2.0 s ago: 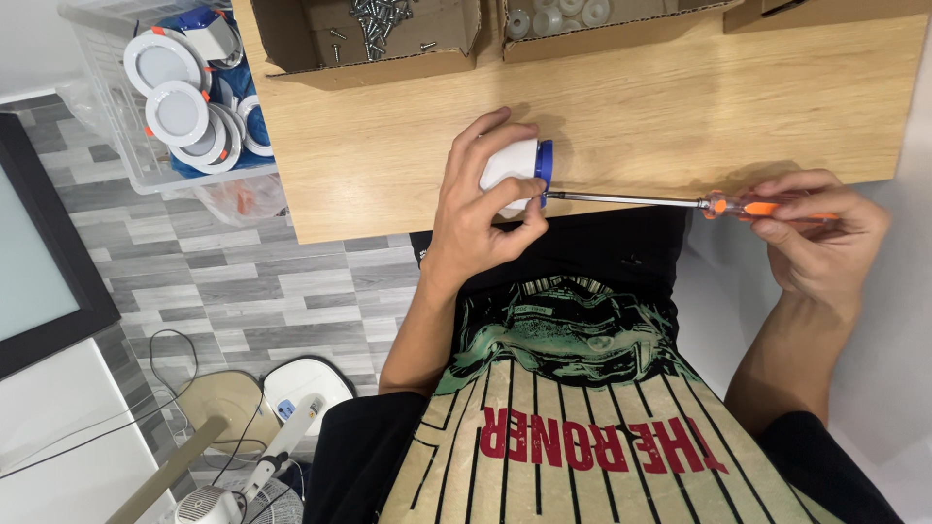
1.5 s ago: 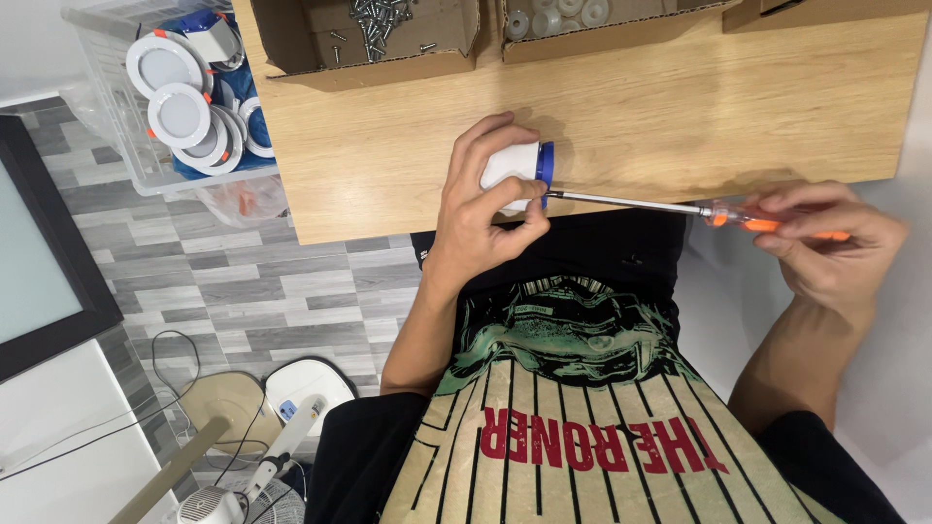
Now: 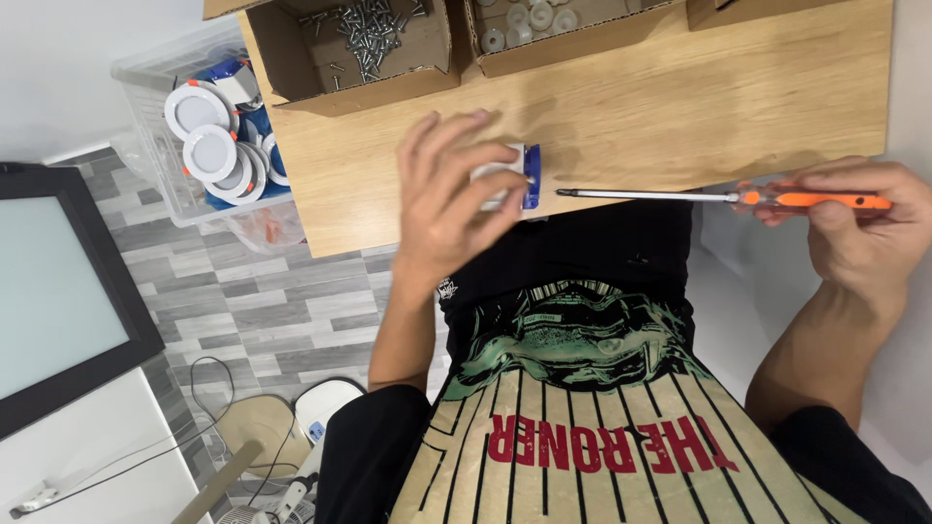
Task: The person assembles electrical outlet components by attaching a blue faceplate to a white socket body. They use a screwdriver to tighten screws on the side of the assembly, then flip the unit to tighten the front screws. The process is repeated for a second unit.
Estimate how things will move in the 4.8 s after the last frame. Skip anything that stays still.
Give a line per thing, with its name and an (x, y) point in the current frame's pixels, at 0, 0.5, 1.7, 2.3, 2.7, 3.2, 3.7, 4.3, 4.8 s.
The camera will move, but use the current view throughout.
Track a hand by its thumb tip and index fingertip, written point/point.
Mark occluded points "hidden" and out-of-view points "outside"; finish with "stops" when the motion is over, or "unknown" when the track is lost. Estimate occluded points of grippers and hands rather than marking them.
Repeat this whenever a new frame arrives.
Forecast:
orange-handled screwdriver: (725, 198) (725, 177) (698, 197) (690, 204) stops
left hand: (535, 188)/(523, 188) (421, 94)/(400, 113) (552, 209)/(532, 200) (546, 206)/(540, 191) stops
right hand: (822, 210)/(810, 181) (816, 206)/(808, 173) (789, 206)/(792, 186) (759, 208)/(744, 193) (730, 228)/(750, 205) (745, 207)/(744, 190) (760, 188)/(750, 166) (757, 188)/(743, 176) (742, 232)/(752, 180)

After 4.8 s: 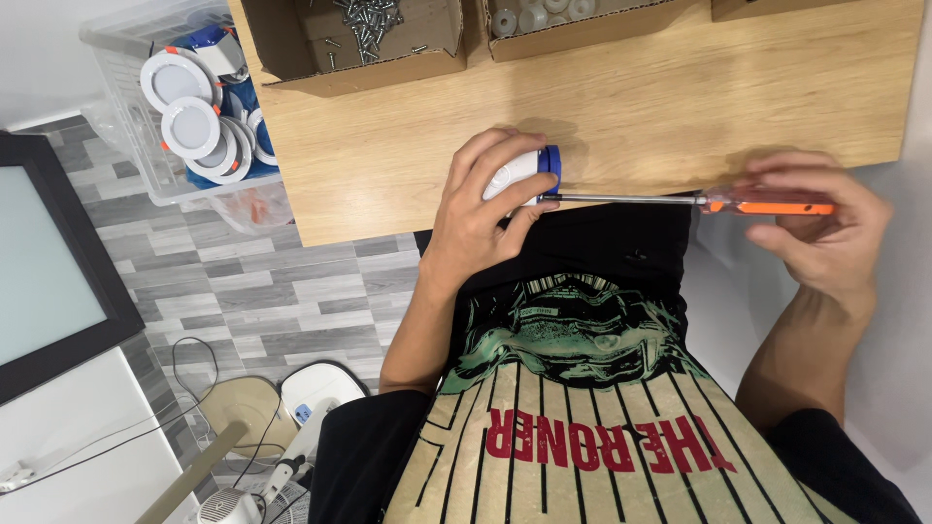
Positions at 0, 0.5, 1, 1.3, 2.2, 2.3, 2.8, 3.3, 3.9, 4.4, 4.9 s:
left hand: (559, 204)/(557, 188) (559, 203)/(556, 189) (559, 203)/(558, 189) (559, 202)/(557, 189) (559, 202)/(559, 189) (558, 202)/(560, 189) (561, 205)/(560, 189) (547, 202)/(561, 188) (544, 199)/(560, 188) (543, 201)/(553, 198) (543, 206)/(542, 213)
right hand: (755, 234)/(768, 180) (746, 225)/(770, 195) (750, 221)/(753, 195) (745, 230)/(761, 189) (758, 214)/(757, 190) (753, 224)/(766, 195) (758, 211)/(747, 194) (759, 231)/(753, 196) (747, 237)/(777, 210) (743, 246)/(769, 196) (738, 244)/(767, 230)

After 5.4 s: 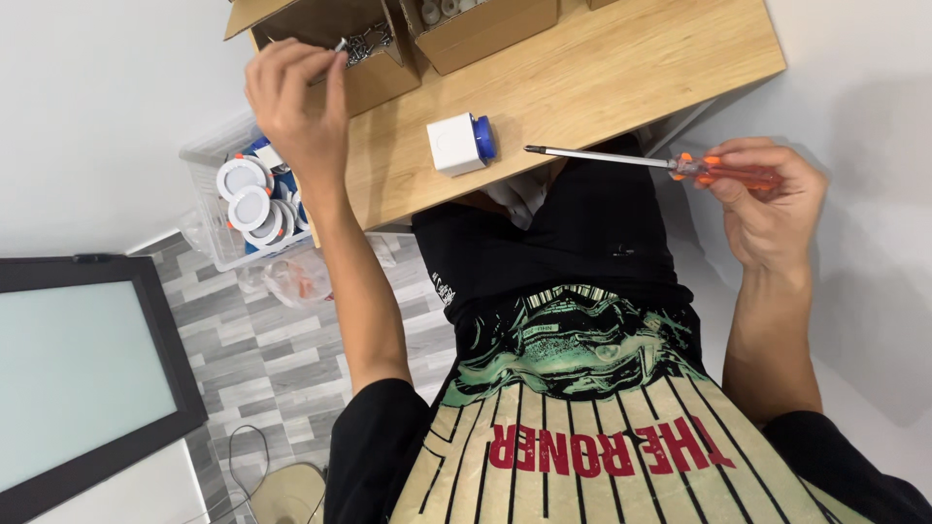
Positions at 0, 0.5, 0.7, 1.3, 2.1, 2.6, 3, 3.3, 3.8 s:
orange-handled screwdriver: (658, 163) (664, 158) (657, 155) (632, 153) (621, 157) stops
left hand: (343, 60)/(335, 70) (479, 123)/(455, 105) (488, 140)/(469, 121) (509, 178)/(484, 142) (505, 179)/(493, 153) (503, 178)/(495, 151) stops
right hand: (715, 188)/(730, 169) (719, 190)/(736, 169) (723, 181)/(733, 162) (703, 157)/(711, 146) (684, 158)/(694, 148) (683, 158)/(693, 147) (685, 164)/(690, 155) (687, 143)/(681, 152) (671, 166)/(669, 144)

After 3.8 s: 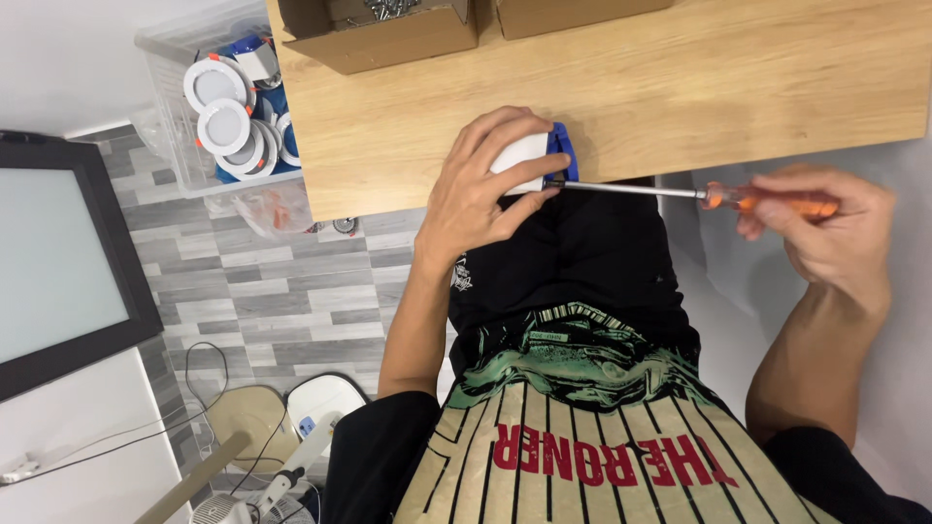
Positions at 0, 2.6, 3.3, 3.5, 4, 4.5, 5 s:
orange-handled screwdriver: (700, 194) (759, 151) (754, 157) (748, 166) (709, 183) (695, 192) (696, 190)
white socket body: (521, 160) (538, 143) (534, 143) (534, 147) (520, 156) (507, 163) (506, 163)
blue faceplate with black socket core: (562, 153) (573, 143) (568, 141) (566, 143) (553, 152) (541, 158) (541, 157)
left hand: (560, 194)/(567, 168) (574, 176)/(581, 147) (570, 177)/(576, 148) (567, 180)/(576, 149) (557, 189)/(569, 159) (543, 195)/(555, 166) (538, 194)/(553, 168)
right hand: (754, 216)/(760, 189) (823, 150)/(786, 153) (849, 157)/(816, 141) (835, 162)/(812, 161) (800, 185)/(789, 167) (778, 214)/(782, 180) (759, 211)/(779, 189)

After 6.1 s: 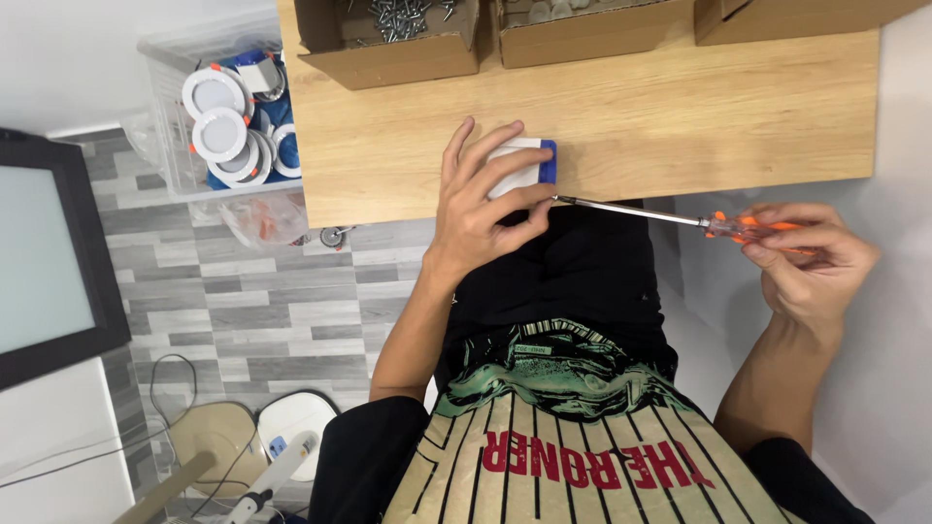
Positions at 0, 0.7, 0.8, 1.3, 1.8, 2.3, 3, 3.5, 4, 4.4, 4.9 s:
orange-handled screwdriver: (695, 221) (697, 162) (690, 151) (691, 134) (686, 133) (686, 133) (686, 133) (686, 133) (686, 133) (655, 125) (630, 203)
white socket body: (515, 166) (531, 171) (531, 171) (555, 189) (559, 174) (560, 161) (541, 148) stops
blue faceplate with black socket core: (548, 163) (566, 174) (566, 174) (564, 177) (545, 168) (546, 156) (559, 222) (497, 192) (451, 204) (482, 220) (499, 227)
thin black gasket: hidden hidden hidden hidden hidden hidden (573, 219) (610, 215) hidden hidden hidden
left hand: (556, 202)/(554, 201) (490, 69)/(465, 71) (558, 165)/(541, 121) (576, 227)/(595, 154) (559, 214)/(578, 144) (560, 207)/(575, 116) (560, 276)/(561, 208) (514, 257)/(495, 189) (420, 246)/(433, 189) (443, 231)/(483, 199) (464, 216)/(514, 206)
right hand: (746, 250)/(770, 251) (721, 189)/(737, 185) (712, 181)/(725, 179) (684, 178)/(715, 158) (583, 225)/(606, 183) (542, 200)/(568, 133) (589, 207)/(588, 184) (647, 200)/(640, 202) unknown

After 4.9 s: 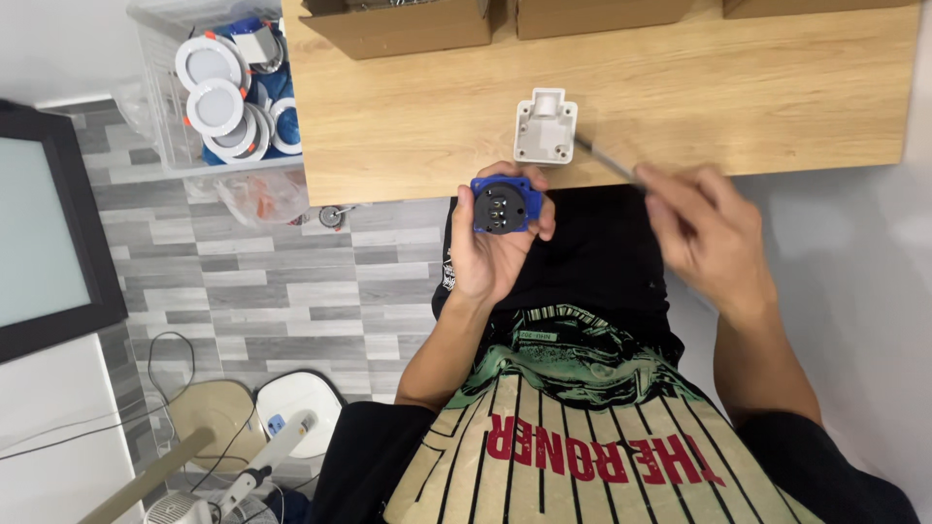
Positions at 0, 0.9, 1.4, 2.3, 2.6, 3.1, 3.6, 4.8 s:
orange-handled screwdriver: (641, 183) (593, 244) (572, 250) (569, 261) (567, 259) (566, 257) (567, 261) (591, 246)
blue faceplate with black socket core: (504, 205) (515, 218) (512, 225) (507, 224) (519, 225) (522, 216) (511, 217) (482, 214)
left hand: (468, 194)/(521, 184) (487, 200)/(526, 197) (492, 207)/(534, 208) (482, 200)/(533, 209) (494, 202)/(544, 211) (500, 197)/(546, 202) (482, 199)/(533, 204) (442, 196)/(492, 192)
right hand: (655, 201)/(643, 177) (620, 257)/(584, 249) (606, 268)/(574, 254) (585, 280)/(565, 259) (593, 276)/(569, 260) (585, 284)/(566, 260) (590, 278)/(570, 261) (622, 270)/(598, 249)

